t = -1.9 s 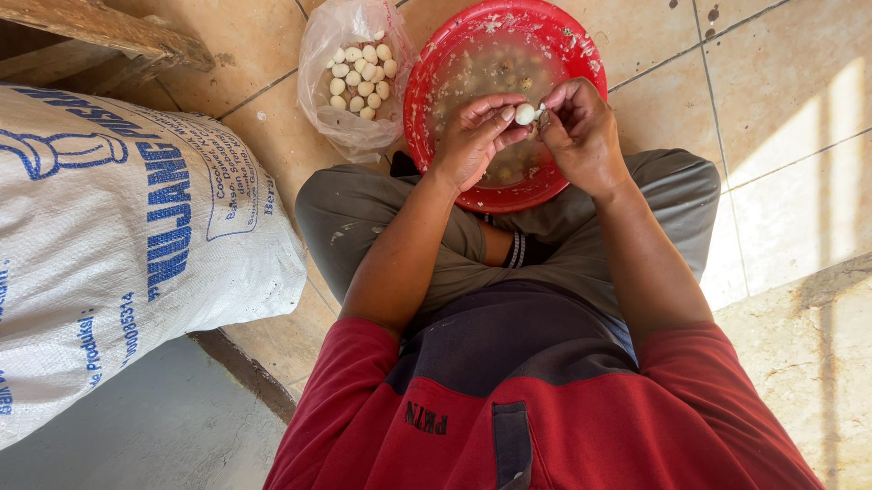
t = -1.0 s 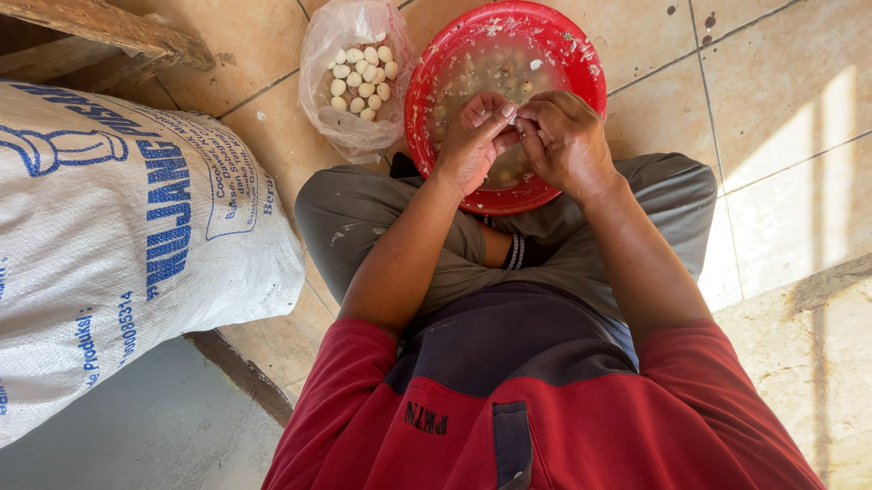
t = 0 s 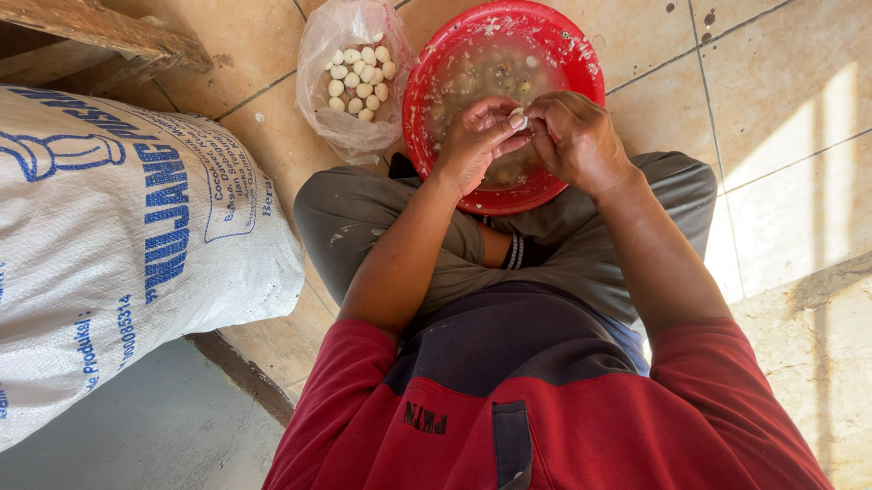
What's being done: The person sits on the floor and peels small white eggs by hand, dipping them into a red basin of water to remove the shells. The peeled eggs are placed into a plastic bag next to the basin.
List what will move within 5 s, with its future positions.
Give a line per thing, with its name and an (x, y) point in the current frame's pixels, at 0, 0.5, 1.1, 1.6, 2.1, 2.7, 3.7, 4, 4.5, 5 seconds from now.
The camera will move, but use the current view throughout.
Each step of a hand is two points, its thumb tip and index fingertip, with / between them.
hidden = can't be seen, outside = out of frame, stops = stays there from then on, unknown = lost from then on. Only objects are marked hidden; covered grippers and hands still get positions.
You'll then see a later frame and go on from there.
small white quail egg: (519, 118) (523, 120) (522, 118) (515, 116) (497, 103) hidden hidden hidden hidden hidden
left hand: (516, 118)/(518, 109) (520, 121)/(527, 105) (515, 118)/(528, 101) (512, 113)/(523, 101) (488, 95)/(499, 95) (346, 65)/(334, 65) (483, 164)/(485, 142) (462, 161)/(476, 140) (468, 121)/(464, 106) (479, 89)/(476, 76)
right hand: (533, 121)/(536, 114) (547, 117)/(547, 104) (575, 104)/(560, 100) (522, 130)/(528, 116) (535, 129)/(539, 124) (516, 91)/(513, 71) (478, 210)/(481, 198) (480, 213)/(480, 200) (471, 203)/(470, 189) (467, 186)/(460, 171)

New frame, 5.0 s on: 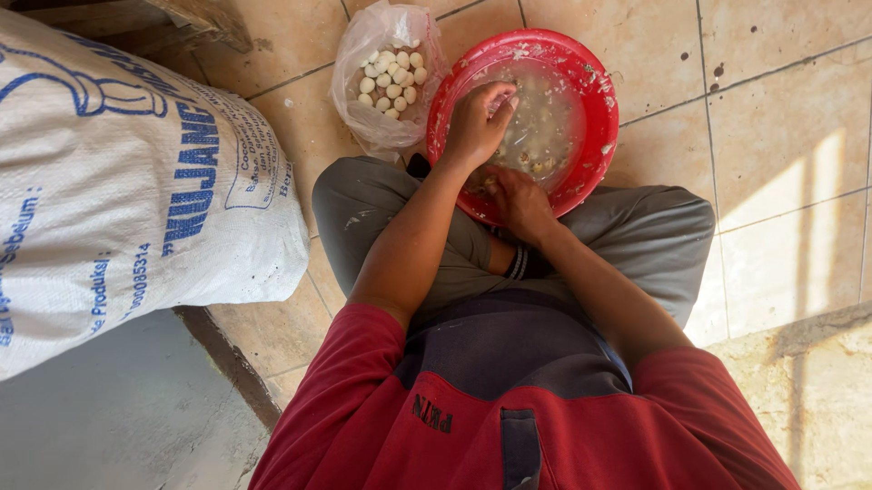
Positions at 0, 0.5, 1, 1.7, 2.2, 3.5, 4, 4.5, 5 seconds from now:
small speckled quail egg: hidden hidden hidden (561, 114) (556, 115) (550, 121) (555, 124) (551, 125) (554, 134)
left hand: (515, 100)/(513, 88) (521, 102)/(518, 93) (520, 102)/(517, 93) (550, 123)/(555, 105) (548, 126)/(554, 112) (544, 127)/(548, 114) (547, 134)/(558, 111) (544, 131)/(556, 106) (548, 139)/(562, 115)
right hand: (488, 193)/(483, 178) (475, 195)/(472, 183) (477, 198)/(472, 188) (575, 114)/(571, 109) (568, 116)/(577, 105) (565, 124)/(566, 118) (583, 108)/(588, 102) (568, 122)/(569, 113) (568, 123)/(570, 115)

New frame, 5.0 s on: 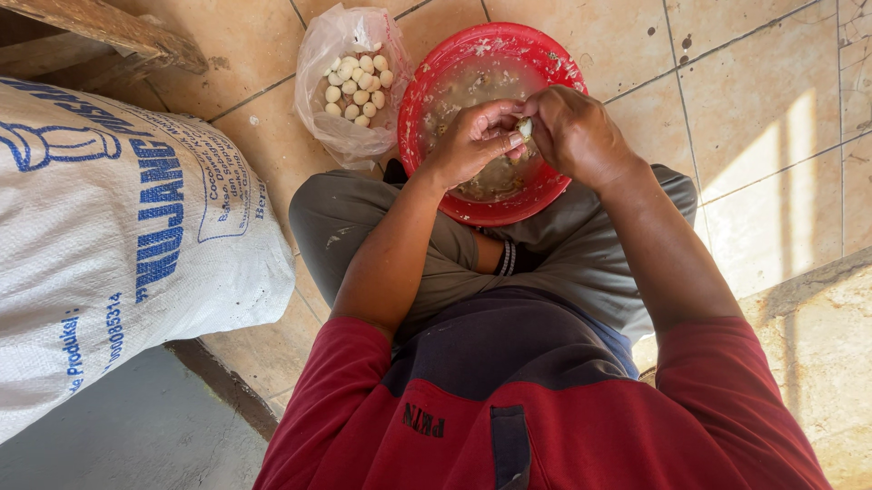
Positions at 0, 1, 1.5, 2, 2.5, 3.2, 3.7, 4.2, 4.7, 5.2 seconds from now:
small speckled quail egg: (525, 129) (519, 123) (525, 122) (519, 118) (521, 123) (519, 117) (513, 114) (522, 117) (515, 119) (517, 123)
left hand: (519, 134)/(531, 110) (520, 136)/(522, 115) (522, 134)/(528, 105) (518, 132)/(526, 101) (526, 140)/(526, 107) (516, 120)/(525, 100) (509, 121)/(505, 106) (514, 124)/(512, 108) (507, 114)/(508, 103) (508, 113)/(499, 109)
right hand: (536, 117)/(537, 109) (537, 122)/(535, 109) (537, 123)/(540, 112) (562, 111)/(554, 107) (535, 121)/(534, 112) (541, 115)/(543, 110) (528, 118)/(530, 110) (538, 111)/(540, 103) (549, 109)/(545, 102) (521, 122)/(526, 113)

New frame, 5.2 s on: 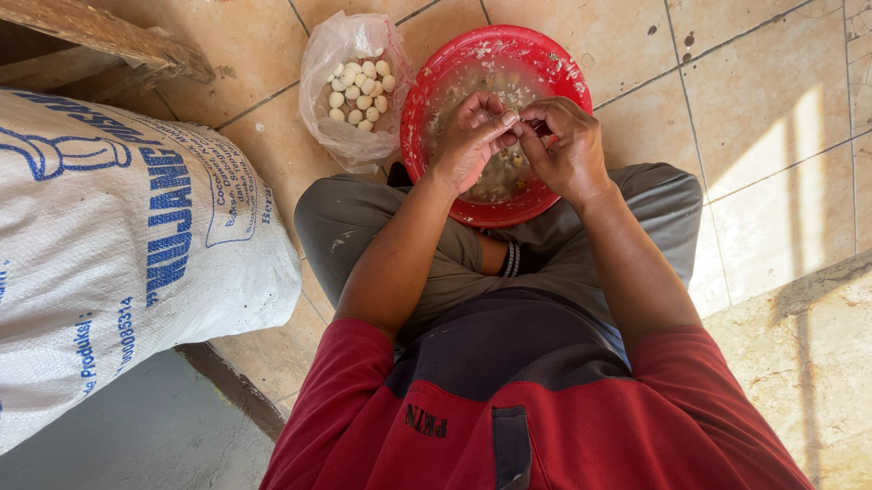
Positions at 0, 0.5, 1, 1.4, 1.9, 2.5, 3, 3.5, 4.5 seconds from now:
left hand: (507, 116)/(498, 111) (511, 120)/(510, 114) (513, 119)/(525, 108) (509, 115)/(524, 103) (513, 126)/(526, 109) (332, 71)/(329, 69) (489, 137)/(476, 111) (481, 111)/(464, 84) (419, 107)/(416, 98)
right hand: (520, 125)/(524, 116) (537, 115)/(543, 108) (557, 105)/(554, 98) (541, 118)/(543, 111) (560, 97)/(561, 92) (507, 119)/(510, 103) (507, 163)/(501, 145) (491, 199)/(484, 180) (516, 154)/(523, 136)

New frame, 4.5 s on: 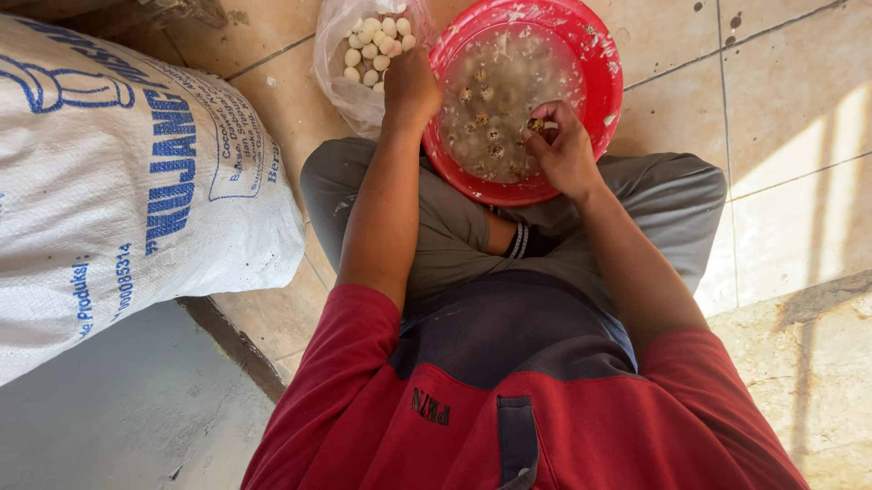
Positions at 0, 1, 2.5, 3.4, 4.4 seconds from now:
small speckled quail egg: (537, 127) (476, 135) hidden (556, 87) (552, 104)
red plastic basin: (520, 99) (533, 69) (531, 77) stops
left hand: (432, 79)/(429, 70) (467, 36)/outside (478, 87)/(469, 92) (540, 102)/(548, 76) (547, 117)/(561, 88)
right hand: (528, 135)/(537, 118) (476, 136)/(471, 121) (504, 157)/(502, 140) (566, 95)/(571, 81) (571, 106)/(576, 94)

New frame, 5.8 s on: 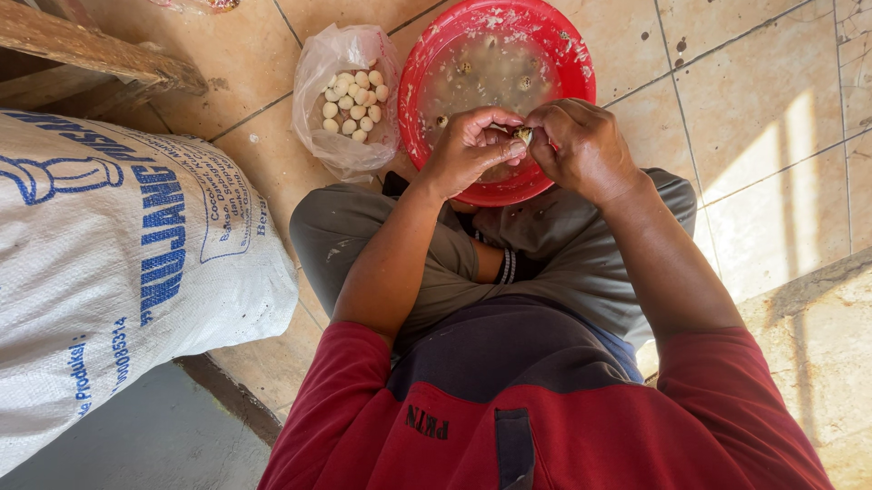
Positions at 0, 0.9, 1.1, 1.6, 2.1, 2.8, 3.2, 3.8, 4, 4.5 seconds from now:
small speckled quail egg: (523, 136) (526, 141) (526, 135) (521, 129) (520, 129) (521, 126) (522, 131) (525, 133) (515, 128) (512, 122)
left hand: (519, 143)/(523, 128) (521, 142)/(535, 127) (518, 141)/(531, 119) (516, 142)/(522, 117) (512, 134)/(525, 113) (512, 131)/(524, 108) (514, 137)/(524, 117) (515, 137)/(528, 119) (504, 125)/(514, 116) (510, 130)/(503, 116)
right hand: (535, 131)/(539, 125) (538, 132)/(540, 127) (549, 116)/(549, 110) (534, 125)/(533, 115) (555, 114)/(547, 112) (559, 108)/(550, 103) (537, 127)/(534, 119) (548, 128)/(544, 120) (553, 111)/(550, 107) (525, 127)/(525, 119)

